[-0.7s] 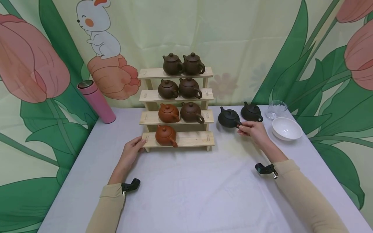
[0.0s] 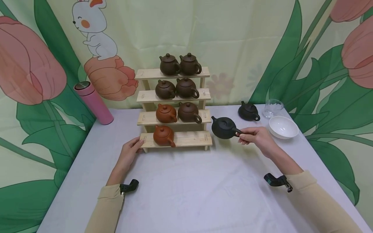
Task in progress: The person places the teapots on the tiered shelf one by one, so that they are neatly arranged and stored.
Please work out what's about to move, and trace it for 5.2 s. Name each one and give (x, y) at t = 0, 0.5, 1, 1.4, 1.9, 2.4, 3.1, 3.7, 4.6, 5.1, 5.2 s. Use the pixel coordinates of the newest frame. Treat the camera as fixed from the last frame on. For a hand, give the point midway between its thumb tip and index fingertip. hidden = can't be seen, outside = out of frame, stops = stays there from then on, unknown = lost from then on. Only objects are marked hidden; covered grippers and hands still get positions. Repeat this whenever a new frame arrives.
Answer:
black clay teapot: (224, 127) (221, 133) (207, 138) (193, 138) (184, 137) (180, 136) stops
right hand: (241, 135) (239, 141) (225, 144) (209, 145) (197, 145) (192, 145) (222, 124) (246, 116) (255, 118) (251, 120) (251, 120)

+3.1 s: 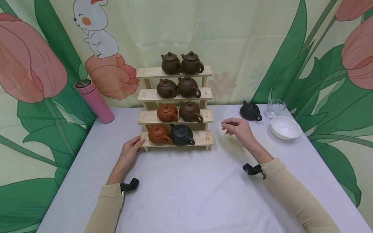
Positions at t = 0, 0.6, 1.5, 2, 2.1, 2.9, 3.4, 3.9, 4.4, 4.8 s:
black clay teapot: (250, 111) (250, 111) (250, 112) (247, 114) (245, 115) (239, 113) (234, 123) (225, 131) (214, 136) (205, 137)
right hand: (224, 123) (248, 116) (257, 118) (253, 120) (253, 120) (250, 121) (248, 132) (240, 141) (229, 143) (218, 143)

